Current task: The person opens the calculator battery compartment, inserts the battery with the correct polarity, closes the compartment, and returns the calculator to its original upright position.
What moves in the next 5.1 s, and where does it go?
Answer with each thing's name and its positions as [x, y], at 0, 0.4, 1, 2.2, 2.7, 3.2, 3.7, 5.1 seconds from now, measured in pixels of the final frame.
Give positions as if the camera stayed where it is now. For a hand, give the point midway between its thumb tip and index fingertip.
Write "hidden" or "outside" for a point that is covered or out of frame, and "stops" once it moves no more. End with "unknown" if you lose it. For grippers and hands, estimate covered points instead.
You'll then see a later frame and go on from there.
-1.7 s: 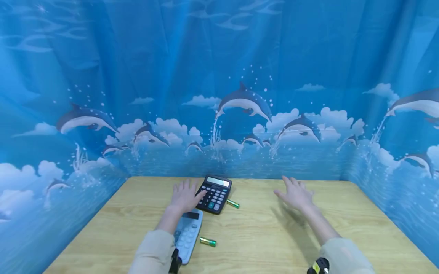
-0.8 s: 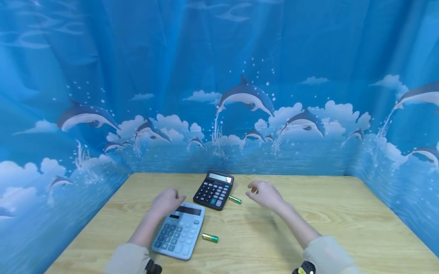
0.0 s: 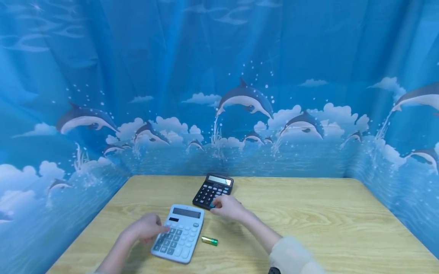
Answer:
light blue calculator: [178, 233] [178, 233] [178, 233] [184, 222] [193, 215] [202, 211] [210, 208] [242, 207]
left hand: [164, 232] [161, 237] [160, 242] [165, 232] [172, 222] [181, 218] [191, 216] [222, 212]
right hand: [211, 209] [203, 210] [199, 219] [205, 209] [214, 205] [223, 203] [232, 202] [266, 205]

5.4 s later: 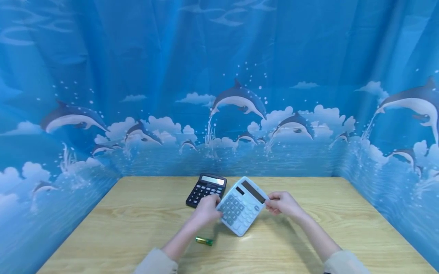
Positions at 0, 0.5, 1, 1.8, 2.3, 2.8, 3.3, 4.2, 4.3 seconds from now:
light blue calculator: [242, 205] [246, 204] [248, 205] [249, 206] [249, 211] [251, 220] [251, 222] stops
left hand: [221, 212] [226, 208] [228, 209] [230, 213] [226, 222] [231, 230] [233, 234] [228, 240] [228, 240]

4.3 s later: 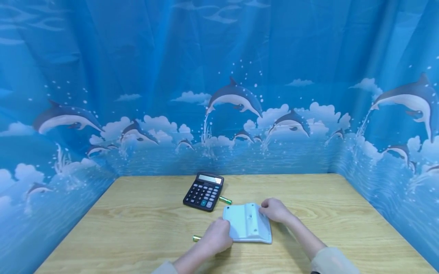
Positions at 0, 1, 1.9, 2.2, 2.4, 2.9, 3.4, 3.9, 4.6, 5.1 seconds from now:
right hand: [261, 209] [256, 219] [255, 219] [254, 219] [253, 219] [253, 218] [256, 215] [260, 214] [262, 215] [283, 211]

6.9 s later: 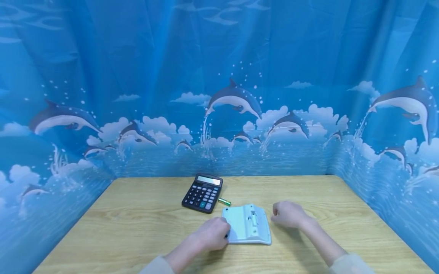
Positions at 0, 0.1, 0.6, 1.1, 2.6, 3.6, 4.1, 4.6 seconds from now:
green and gold battery: hidden hidden hidden hidden hidden [208, 230] [214, 218] [229, 209]
left hand: [225, 240] [225, 240] [227, 239] [227, 239] [209, 243] [207, 232] [216, 216] [230, 209]
right hand: [274, 219] [271, 219] [262, 223] [263, 233] [265, 239] stops

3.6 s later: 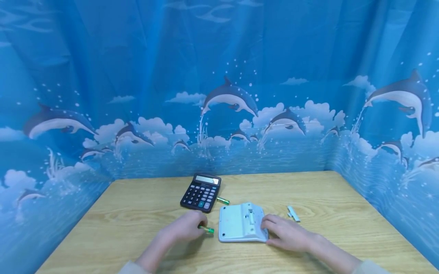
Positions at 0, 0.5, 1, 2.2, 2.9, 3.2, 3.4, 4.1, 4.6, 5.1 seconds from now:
green and gold battery: [206, 229] [212, 218] [227, 208] [250, 215] stops
left hand: [205, 232] [214, 216] [228, 208] [253, 209] [253, 209] [251, 209] [251, 208] [251, 211] stops

